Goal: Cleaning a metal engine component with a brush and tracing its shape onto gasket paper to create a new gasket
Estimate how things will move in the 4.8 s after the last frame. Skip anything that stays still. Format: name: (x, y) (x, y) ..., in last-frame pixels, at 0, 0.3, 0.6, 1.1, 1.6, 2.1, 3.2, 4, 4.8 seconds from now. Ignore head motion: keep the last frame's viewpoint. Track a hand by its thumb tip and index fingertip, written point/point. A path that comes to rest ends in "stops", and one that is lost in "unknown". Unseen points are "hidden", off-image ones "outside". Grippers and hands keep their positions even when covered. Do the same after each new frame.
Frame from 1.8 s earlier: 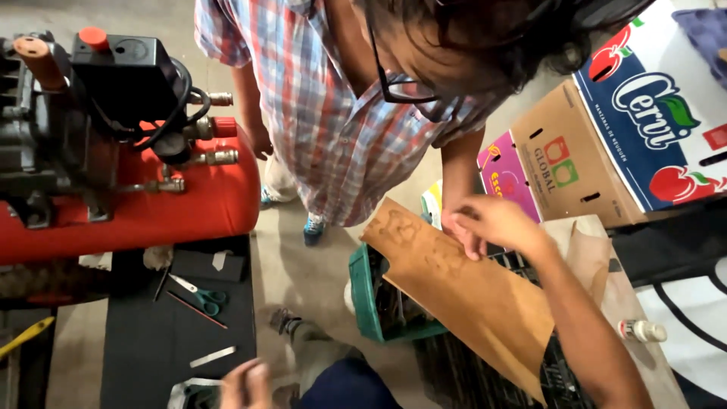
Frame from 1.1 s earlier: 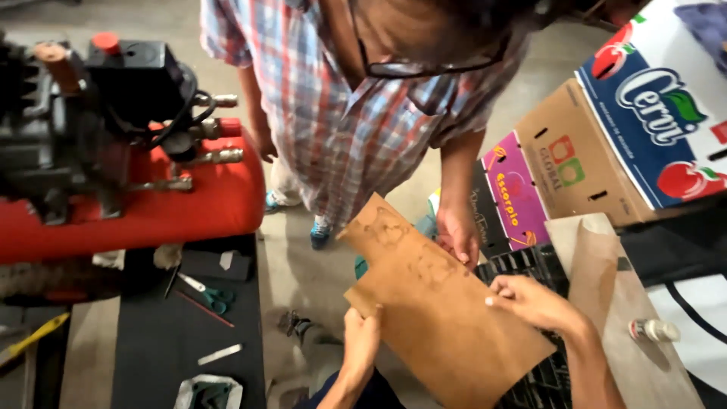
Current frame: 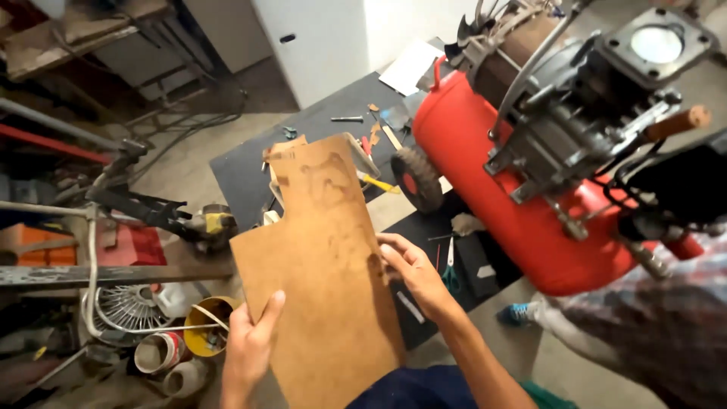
brown gasket paper sheet: (320, 278) (342, 274) (340, 274) (415, 239) (428, 251) (387, 282) (378, 286) (379, 282) (381, 281)
metal cylinder head with green interior: (375, 316) (375, 316) (375, 316) (375, 316) (363, 318) (309, 333) (378, 313) stops
left hand: (280, 293)/(287, 286) (302, 303)/(309, 310) (300, 297)/(307, 291) (373, 341)/(345, 293) (370, 353)/(347, 296) (344, 360)/(281, 308) (386, 340)/(375, 322) (384, 331)/(376, 318) (388, 337)/(378, 314)
right hand: (383, 248)/(369, 239) (390, 198)/(373, 197) (387, 196)/(373, 207) (456, 184)/(447, 193) (473, 188)/(461, 193) (404, 227)/(397, 229) (400, 243)/(396, 239) stops

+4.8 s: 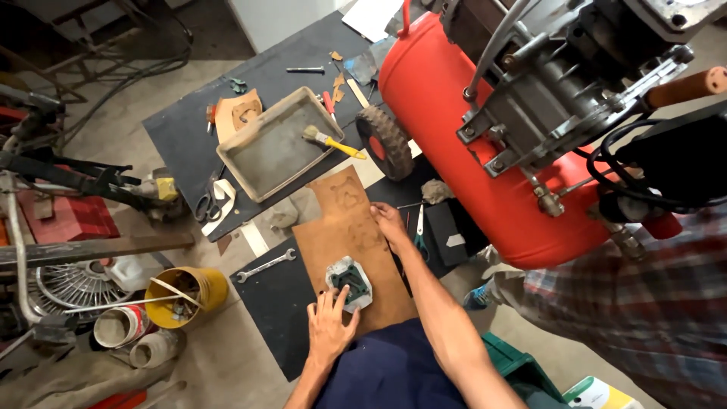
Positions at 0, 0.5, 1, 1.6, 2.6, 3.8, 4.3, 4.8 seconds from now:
left hand: (357, 307)/(346, 285) (357, 301)/(346, 284) (356, 293)/(347, 276) (364, 233)/(354, 210) (347, 298)/(346, 289) (337, 300)/(347, 288) (350, 305)/(359, 288) (352, 308)/(356, 287)

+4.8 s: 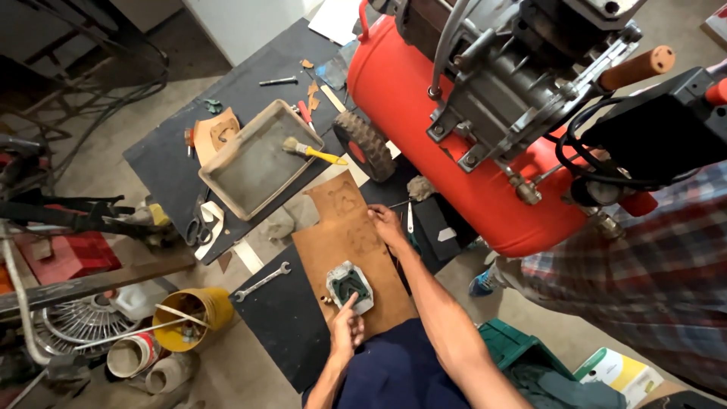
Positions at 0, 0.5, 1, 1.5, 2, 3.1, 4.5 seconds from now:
left hand: (353, 315)/(355, 293) (350, 318)/(351, 296) (348, 313)/(340, 292) (348, 315)/(346, 295) (254, 292)/(274, 252) (324, 310)/(315, 303) (300, 303)/(300, 297)
right hand: (367, 213)/(365, 209) (368, 213)/(365, 210) (368, 213)/(365, 210) (368, 212)/(366, 208) (369, 214)/(366, 211) (368, 213)/(366, 209) (376, 257)/(378, 257)

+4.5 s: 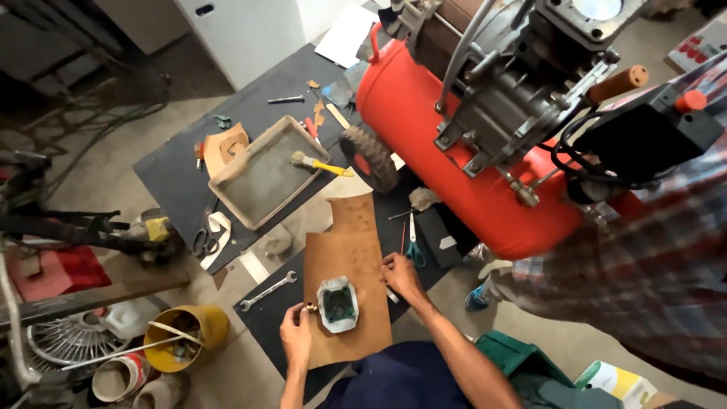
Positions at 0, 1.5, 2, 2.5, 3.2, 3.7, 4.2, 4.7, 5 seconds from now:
left hand: (305, 311)/(305, 305) (307, 337)/(303, 328) (351, 277)/(344, 250) (357, 260)/(349, 225) (347, 258)/(347, 223) (343, 259)/(351, 221) (343, 251)/(350, 217) (341, 258)/(349, 225) (338, 259)/(348, 222)
right hand: (380, 266)/(381, 266) (370, 221)/(365, 222) (356, 220)/(349, 220) (354, 225)/(347, 216) (359, 219)/(353, 218) stops

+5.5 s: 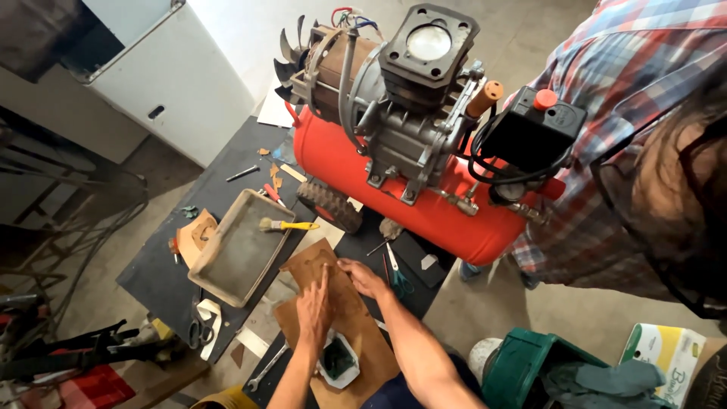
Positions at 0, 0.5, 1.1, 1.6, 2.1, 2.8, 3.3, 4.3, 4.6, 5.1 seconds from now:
brown gasket paper sheet: (338, 314) (338, 316) (333, 318) (338, 317) (350, 319) (334, 320) (332, 323) (332, 323) (328, 323) (318, 330)
left hand: (325, 297)/(326, 265) (327, 301)/(326, 265) (361, 341)/(357, 311) (335, 298)/(323, 273) (346, 321)/(338, 291) (319, 358)/(302, 344) outside/(300, 390) (323, 386)/(314, 379) (321, 393)/(313, 385) (322, 405)/(319, 399)
right hand: (336, 263)/(328, 262) (336, 262)/(327, 261) (337, 262)/(329, 263) (335, 262)/(330, 258) (341, 262)/(335, 264) (342, 269)/(339, 269) (391, 266)/(380, 271) (389, 324)/(389, 320) (381, 336)/(381, 325) (376, 342)/(373, 334)

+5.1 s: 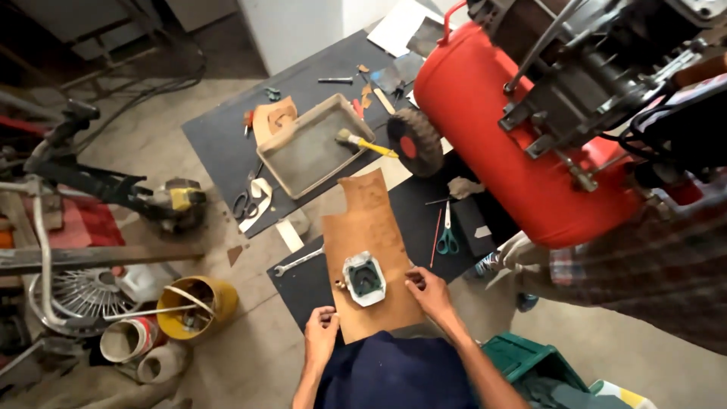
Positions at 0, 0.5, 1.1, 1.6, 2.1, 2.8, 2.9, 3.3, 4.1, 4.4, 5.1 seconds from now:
right hand: (408, 282)/(406, 275) (364, 296)/(390, 259) (348, 301)/(377, 254) (352, 297)/(381, 252) (355, 302)/(387, 257) (438, 279)/(429, 283) (416, 295)/(410, 282) (368, 306)/(386, 269) stops

